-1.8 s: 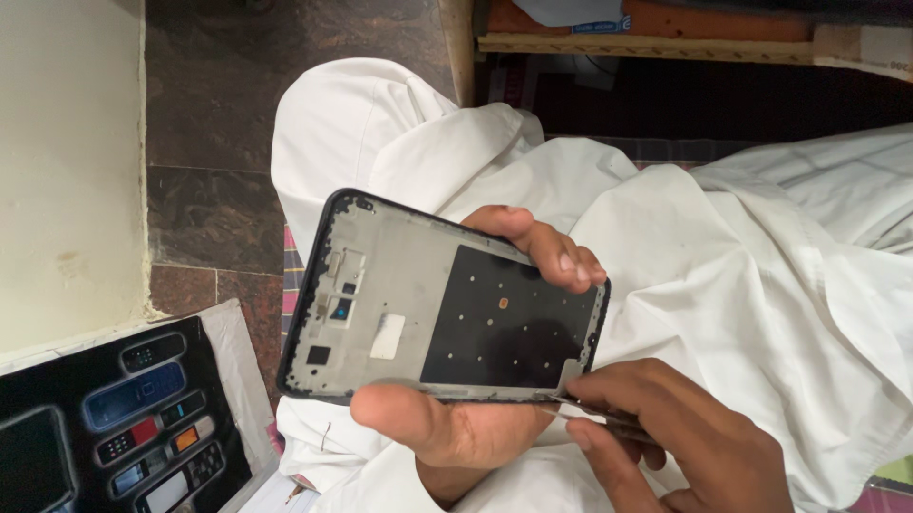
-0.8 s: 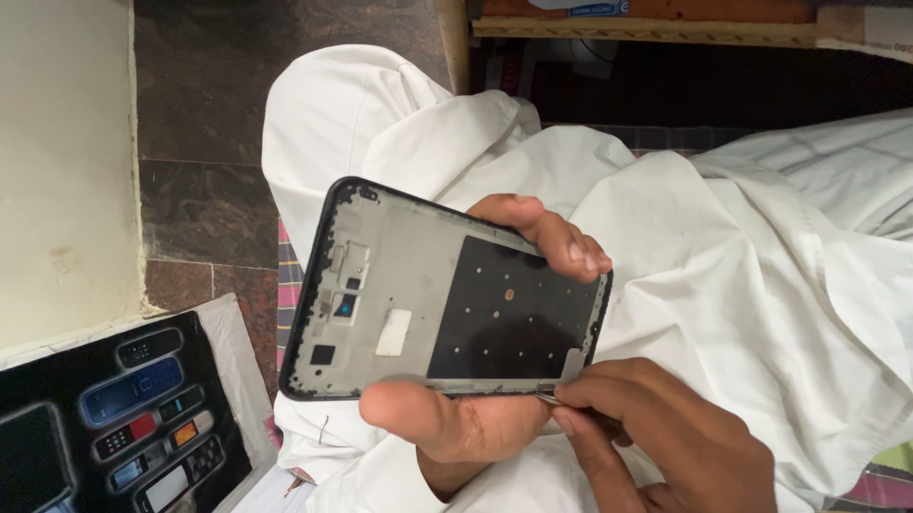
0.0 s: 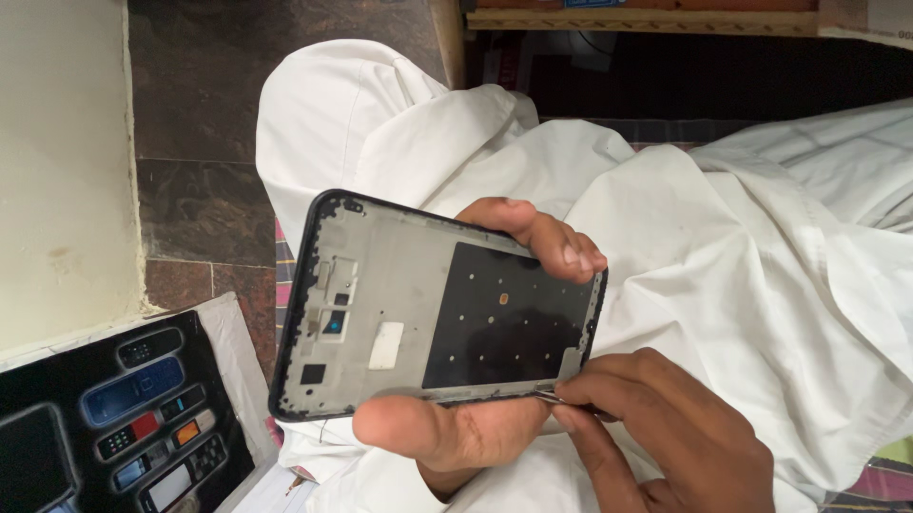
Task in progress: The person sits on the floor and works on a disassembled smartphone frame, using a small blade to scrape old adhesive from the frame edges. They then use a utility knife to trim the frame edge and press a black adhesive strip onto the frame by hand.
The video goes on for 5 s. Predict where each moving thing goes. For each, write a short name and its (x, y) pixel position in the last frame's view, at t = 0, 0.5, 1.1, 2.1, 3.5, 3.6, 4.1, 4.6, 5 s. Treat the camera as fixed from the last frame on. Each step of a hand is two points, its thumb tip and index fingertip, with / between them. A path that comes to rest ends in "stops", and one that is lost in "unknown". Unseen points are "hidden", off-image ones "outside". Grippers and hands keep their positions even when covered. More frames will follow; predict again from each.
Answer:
smartphone frame: (437, 306) (447, 295) (451, 287) (448, 308) (451, 329) (454, 335) (458, 351) (429, 277) (435, 281)
thin metal scraping tool: (585, 408) (571, 400) (566, 394) (593, 380) (562, 380) (561, 375) (584, 385) (573, 383) (566, 378)
left hand: (346, 432)/(521, 247) (342, 412)/(532, 244) (343, 397)/(536, 243) (403, 431)/(526, 206) (403, 457)/(513, 220) (425, 464)/(509, 225) (445, 484)/(522, 229) (339, 387)/(504, 232) (335, 389)/(505, 236)
right hand: (559, 411)/(568, 393) (563, 412)/(563, 384) (567, 406)/(566, 377) (571, 381)/(570, 356) (563, 386)/(559, 364) (565, 384)/(558, 362) (572, 382)/(574, 358) (570, 409)/(554, 368) (569, 390)/(554, 358)

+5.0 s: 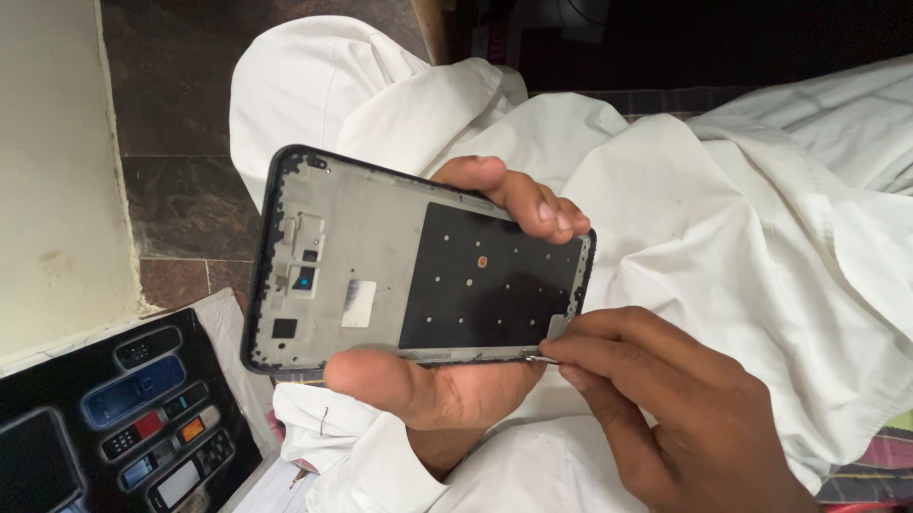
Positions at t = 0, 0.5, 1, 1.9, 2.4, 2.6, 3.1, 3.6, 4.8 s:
smartphone frame: (418, 268) (426, 267) (428, 268) (438, 257) (442, 259) (446, 258) (454, 259) (437, 282) (437, 286)
thin metal scraping tool: (564, 363) (561, 371) (572, 377) (564, 385) (563, 381) (564, 380) (565, 379) (568, 386) (610, 374)
left hand: (317, 387)/(492, 217) (322, 384)/(505, 219) (304, 383)/(510, 221) (321, 371)/(529, 221) (339, 376)/(527, 222) (349, 368)/(531, 223) (358, 370)/(531, 214) (335, 398)/(524, 221) (369, 421)/(513, 187)
right hand: (567, 375)/(550, 343) (563, 387)/(557, 359) (568, 388)/(565, 360) (569, 396)/(568, 372) (569, 393)/(569, 365) (566, 392)/(565, 364) (566, 389)/(566, 362) (557, 397)/(563, 364) (572, 382)/(570, 340)

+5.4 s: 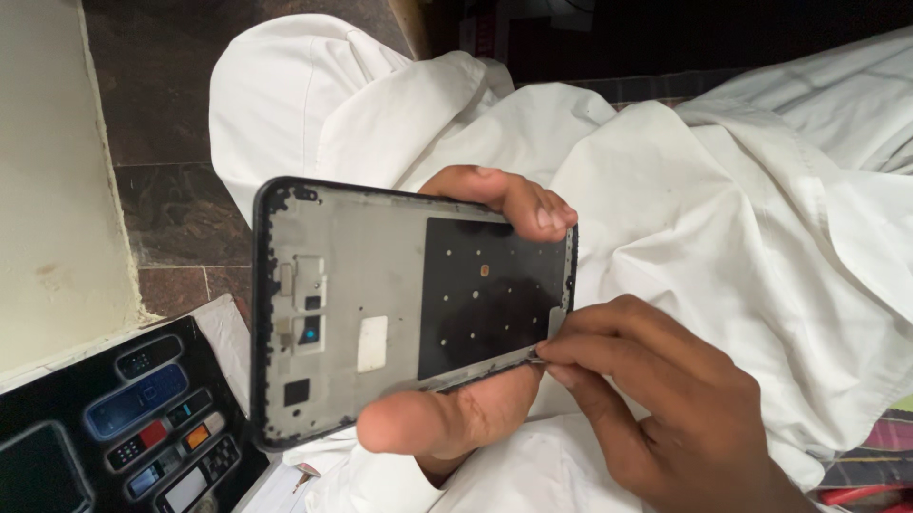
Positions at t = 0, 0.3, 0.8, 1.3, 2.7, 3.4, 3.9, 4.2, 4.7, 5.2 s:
smartphone frame: (419, 302) (432, 322) (445, 331) (444, 326) (447, 288) (445, 274) (470, 287) (468, 268) (466, 241) (524, 90)
thin metal scraping tool: (564, 366) (571, 363) (598, 374) (567, 365) (564, 358) (579, 368) (565, 362) (564, 360) (695, 252) hidden
left hand: (360, 429)/(498, 200) (385, 482)/(487, 234) (421, 488)/(481, 225) (411, 488)/(482, 233) (388, 420)/(523, 193) (375, 405)/(521, 187) (417, 429)/(562, 195) (408, 402)/(555, 185) (413, 304)/(516, 170) (382, 87)/outside
right hand: (554, 366)/(552, 342) (562, 367)/(556, 340) (566, 394)/(549, 363) (574, 378)/(548, 346) (566, 367)/(551, 343) (550, 381)/(553, 343) (549, 366)/(553, 346) (561, 365)/(554, 343) (643, 260)/(644, 258) outside

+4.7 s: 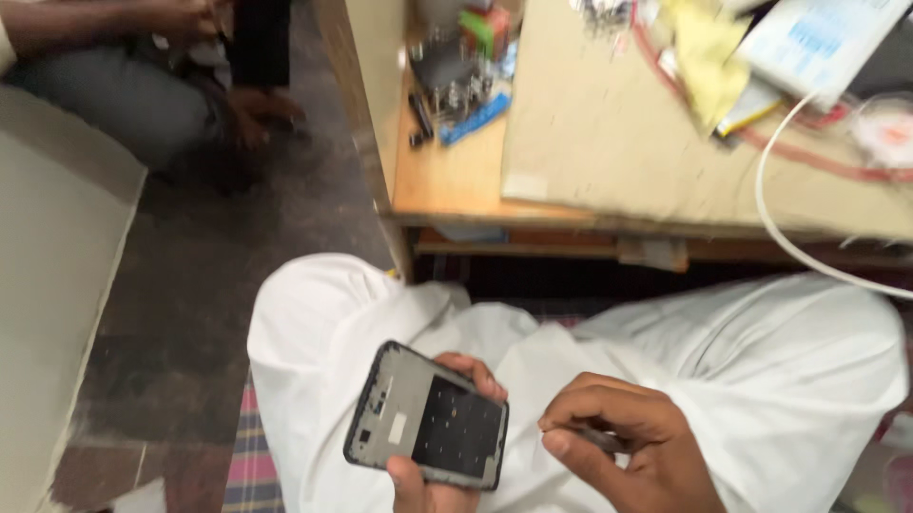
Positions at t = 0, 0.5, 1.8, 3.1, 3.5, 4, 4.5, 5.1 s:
smartphone frame: (428, 418) (464, 330) (651, 150) (662, 160) (674, 166) (663, 178) stops
thin metal scraping tool: (596, 436) hidden hidden outside stops
pink and white toothbrush: hidden hidden hidden hidden (750, 298) (706, 313) (805, 286) (801, 296)
left hand: (389, 461)/(465, 369) (390, 326)/(502, 265) (626, 184)/(580, 130) (645, 223)/(651, 220) (629, 200)/(658, 122) (630, 247)/(612, 131) (628, 250)/(610, 134) (630, 249)/(606, 137)
right hand: (555, 439)/(556, 438) (713, 298)/(694, 279) (706, 150)/(744, 108) outside (768, 368)/(772, 312) (773, 344)/(778, 288) (881, 344)/(822, 274) (862, 351)/(800, 292)

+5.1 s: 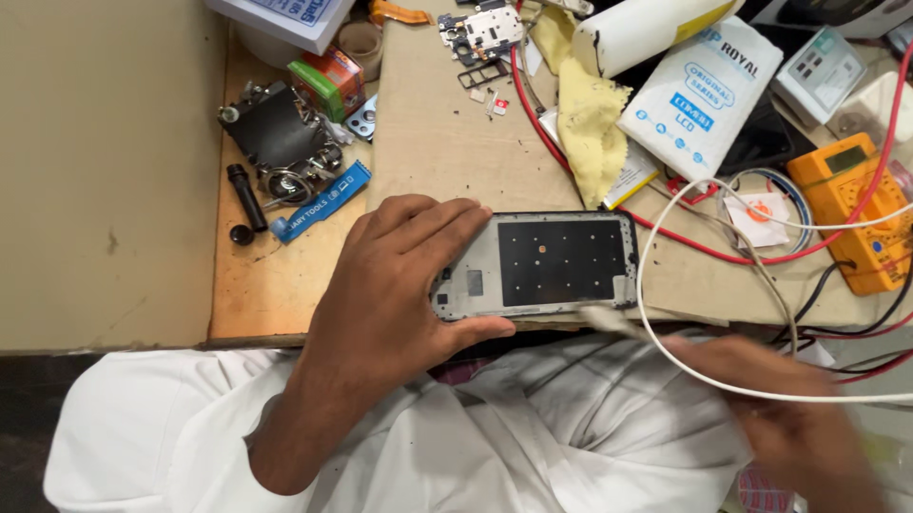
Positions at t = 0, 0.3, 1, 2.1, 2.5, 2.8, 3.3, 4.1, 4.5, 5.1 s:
pink and white toothbrush: (668, 343) (607, 349) (582, 382) (625, 288) (556, 294) (613, 263) (631, 219) (626, 221) (597, 231) (584, 225)
left hand: (506, 336)/(477, 210) (507, 339)/(477, 211) (513, 344)/(475, 211) (516, 347)/(453, 147) (513, 349)/(448, 148) (512, 347)/(452, 142) (510, 348)/(446, 150) (512, 362)/(416, 130) (512, 360)/(418, 130) (505, 355)/(419, 128)
right hand: (714, 396)/(667, 343) (695, 399)/(658, 354) (653, 408)/(659, 367) (625, 343)/(608, 281) (599, 334)/(576, 261) (673, 313)/(636, 258) (710, 253)/(657, 221) (680, 250)/(620, 221) (685, 249)/(626, 223) (652, 259)/(600, 216)

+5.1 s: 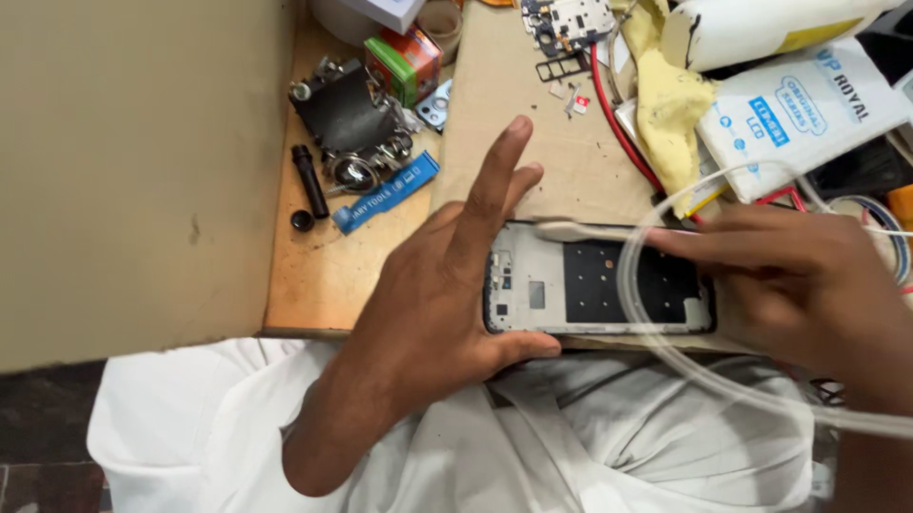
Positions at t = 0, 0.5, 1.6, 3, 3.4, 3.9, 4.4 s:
smartphone frame: (598, 279) (596, 278) (591, 278) (597, 277) (605, 270) (599, 270) (610, 263)
pink and white toothbrush: (649, 237) (793, 270) (744, 306) (588, 307) (611, 365) (657, 154) (657, 154)
left hand: (561, 369)/(507, 124) (558, 359)/(522, 131) (541, 344)/(528, 204) (540, 352)/(524, 124) (548, 353)/(525, 139) (485, 350)/(505, 302) (510, 327)/(498, 311)
right hand: (720, 280)/(670, 230) (836, 304)/(794, 273) (755, 390)/(753, 333) (621, 373)/(607, 319) (669, 398)/(644, 346) (666, 249)/(670, 206) (623, 309)/(630, 293)

